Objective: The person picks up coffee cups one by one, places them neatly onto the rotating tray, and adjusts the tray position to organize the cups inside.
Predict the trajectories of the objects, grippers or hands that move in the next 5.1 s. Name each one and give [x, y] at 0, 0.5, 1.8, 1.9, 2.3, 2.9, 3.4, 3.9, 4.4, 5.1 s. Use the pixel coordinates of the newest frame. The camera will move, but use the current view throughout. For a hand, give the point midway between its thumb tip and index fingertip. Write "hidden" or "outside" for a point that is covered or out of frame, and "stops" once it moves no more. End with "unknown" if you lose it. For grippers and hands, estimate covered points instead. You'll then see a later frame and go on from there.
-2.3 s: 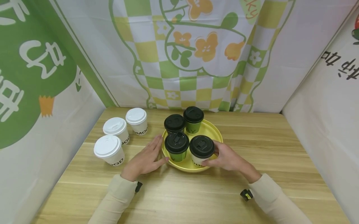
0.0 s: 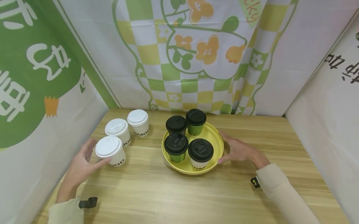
white cup with black lid: [200, 154] [200, 154] [181, 151] [179, 149] [174, 140] [174, 134] [174, 133] [175, 132] [174, 129] [174, 129]
green cup with black lid: [177, 148] [176, 148] [173, 131] [174, 127] [183, 122] [190, 122] stops
black cup with black lid: [176, 126] [177, 126] [191, 123] [194, 123] [204, 124] [210, 127] stops
green cup with black lid: [196, 122] [196, 122] [210, 129] [212, 132] [214, 142] [211, 148] stops
white cup with white lid: [111, 151] [112, 151] [113, 151] [114, 151] [115, 150] [127, 146] [141, 144] [157, 145] [172, 146] [183, 151]
left hand: [98, 146] [106, 147] [110, 148] [110, 148] [111, 147] [124, 143] [138, 140] [153, 141] [168, 143] [179, 148]

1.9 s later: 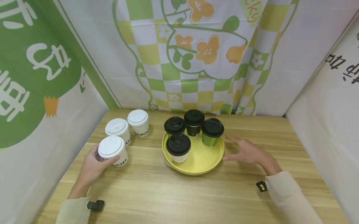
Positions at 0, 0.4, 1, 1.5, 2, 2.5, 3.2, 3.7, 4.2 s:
white cup with black lid: [179, 149] [174, 140] [174, 134] [174, 133] [175, 132] [174, 129] stops
green cup with black lid: [174, 128] [183, 122] [190, 122] stops
black cup with black lid: [194, 123] [204, 124] [210, 127] stops
green cup with black lid: [212, 132] [214, 142] [211, 148] stops
white cup with white lid: [114, 151] [115, 150] [127, 146] [141, 144] [157, 145] [173, 146] [183, 151] stops
left hand: [110, 148] [111, 147] [124, 143] [138, 140] [154, 141] [168, 143] [179, 148] stops
right hand: [219, 145] [217, 143] [213, 144] [212, 146] stops

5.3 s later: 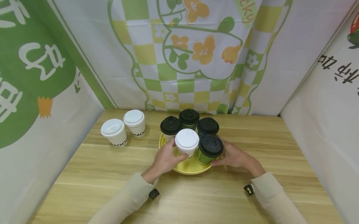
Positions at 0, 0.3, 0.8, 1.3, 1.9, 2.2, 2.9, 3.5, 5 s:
white cup with black lid: [171, 129] [171, 129] [171, 129] [171, 130] [172, 129] [173, 128] [176, 124] [178, 122] [179, 122]
green cup with black lid: [189, 120] [189, 120] [189, 120] [190, 119] [191, 119] [192, 119] [197, 121] [199, 122] [200, 121]
black cup with black lid: [208, 128] [208, 128] [208, 128] [208, 128] [209, 130] [210, 130] [211, 136] stops
green cup with black lid: [210, 150] [211, 150] [211, 150] [210, 150] [209, 151] [208, 152] [203, 155] [199, 155] [198, 156]
white cup with white lid: [114, 133] [114, 133] [114, 133] [114, 133] [114, 133] [114, 133] [115, 133] [115, 133] [129, 131]
left hand: [179, 145] [181, 143] [180, 145] [153, 142] [121, 147] [109, 145] [109, 132] [110, 131] [126, 128]
right hand: [205, 147] [204, 148] [204, 148] [204, 148] [204, 149] [205, 150] [212, 145] [206, 147] [205, 148]

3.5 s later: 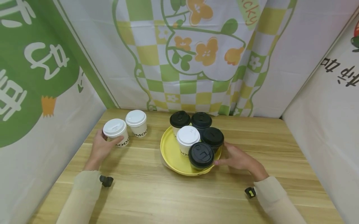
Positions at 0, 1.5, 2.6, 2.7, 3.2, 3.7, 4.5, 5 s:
white cup with white lid: [117, 133] [131, 131] [158, 129] [160, 129] [165, 130] [166, 134] [167, 137] [167, 137]
left hand: [112, 131] [128, 128] [153, 127] [155, 127] [160, 129] [161, 132] [161, 135] [158, 137]

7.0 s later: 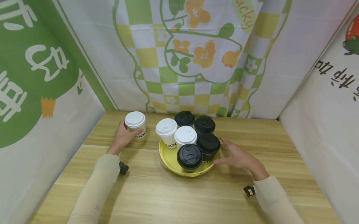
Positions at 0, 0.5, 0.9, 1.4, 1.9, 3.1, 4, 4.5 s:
white cup with black lid: [185, 121] [186, 120] [189, 120] [191, 121] stops
green cup with black lid: [205, 126] [206, 127] [207, 130] stops
green cup with black lid: [190, 158] [187, 158] [184, 157] [181, 157] stops
white cup with white lid: [167, 133] [168, 132] [170, 129] [171, 126] [172, 123] stops
white cup with white lid: [136, 125] [136, 124] [135, 126] [138, 130] [146, 132] [162, 138] [164, 140] [165, 142]
left hand: [131, 123] [132, 123] [130, 124] [134, 127] [142, 130] [158, 136] [159, 139] [161, 142]

